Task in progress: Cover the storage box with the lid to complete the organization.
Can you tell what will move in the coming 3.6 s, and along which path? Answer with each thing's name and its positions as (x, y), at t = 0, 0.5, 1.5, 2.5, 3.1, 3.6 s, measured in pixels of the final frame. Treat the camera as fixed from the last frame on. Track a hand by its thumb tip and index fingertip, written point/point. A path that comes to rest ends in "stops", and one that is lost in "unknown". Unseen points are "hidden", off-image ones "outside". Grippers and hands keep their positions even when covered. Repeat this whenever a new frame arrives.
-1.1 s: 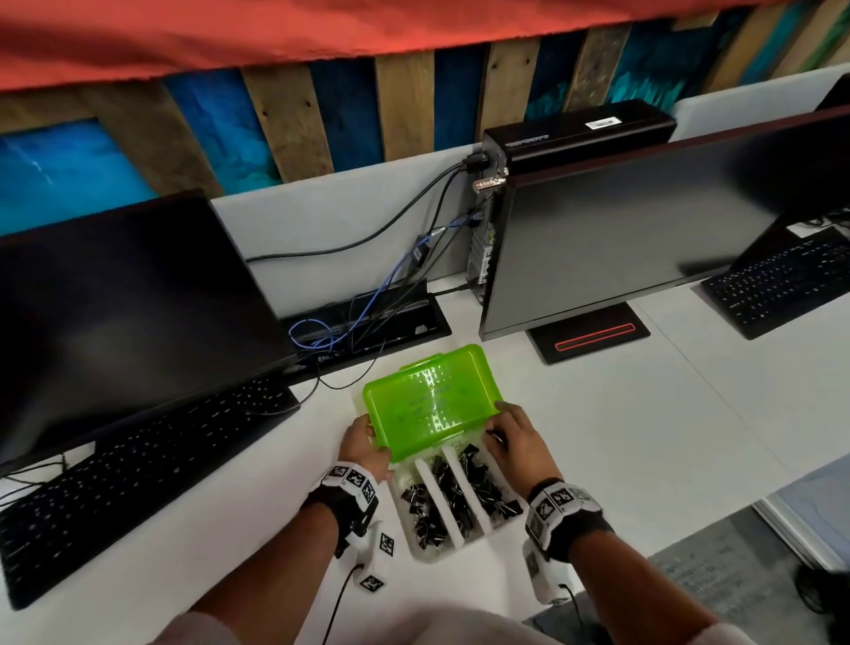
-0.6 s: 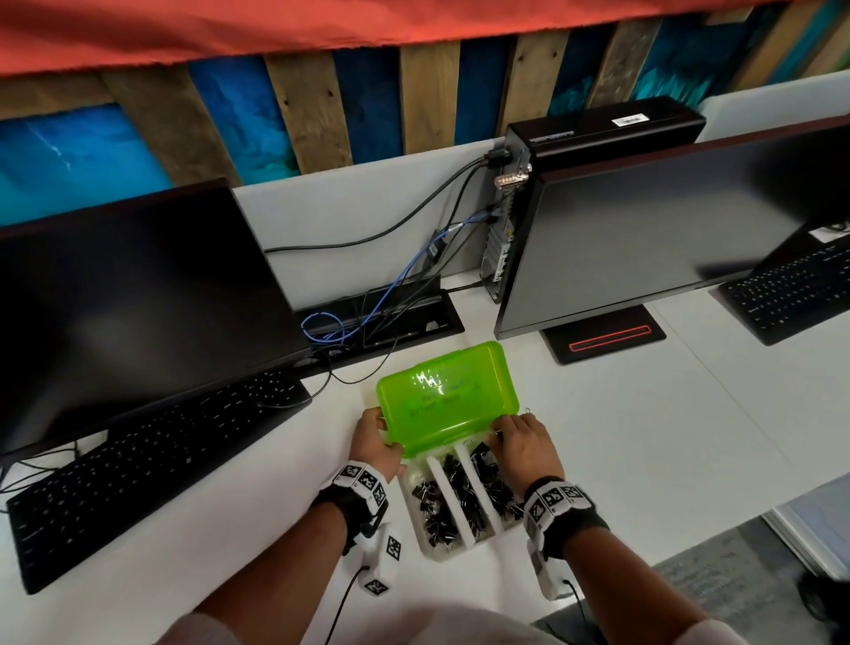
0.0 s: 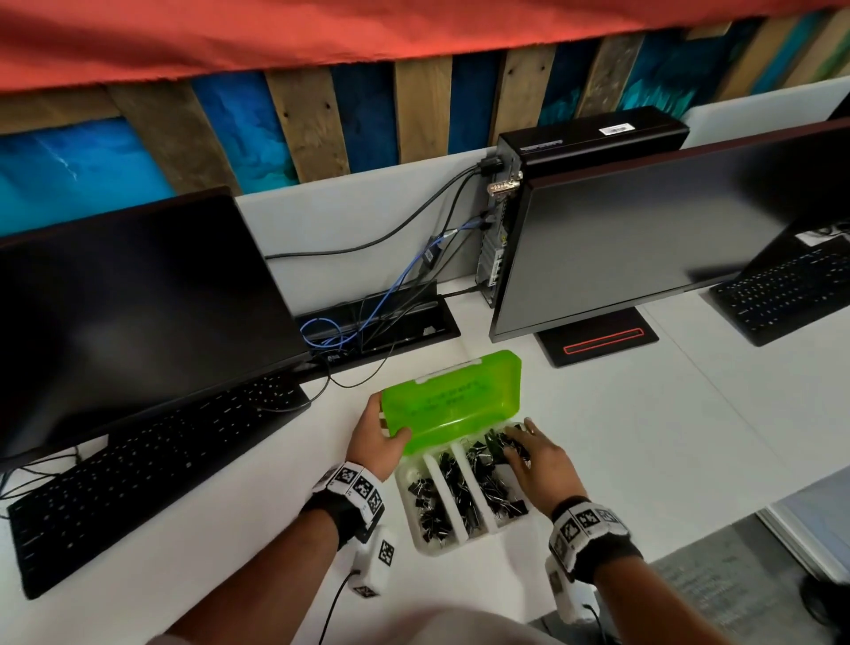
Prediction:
green lid of the storage box: (450, 402) (465, 415) (465, 423) (472, 433) (482, 493) (477, 488)
left hand: (406, 428)/(399, 396) (422, 433)/(414, 413) (416, 441)/(410, 421) (422, 459)/(418, 437) (449, 554)/(443, 536) (488, 560)/(470, 502)
right hand: (509, 452)/(511, 425) (491, 457)/(501, 433) (511, 438)/(511, 437) (517, 458)/(526, 430) (544, 492)/(549, 477) (519, 562)/(500, 512)

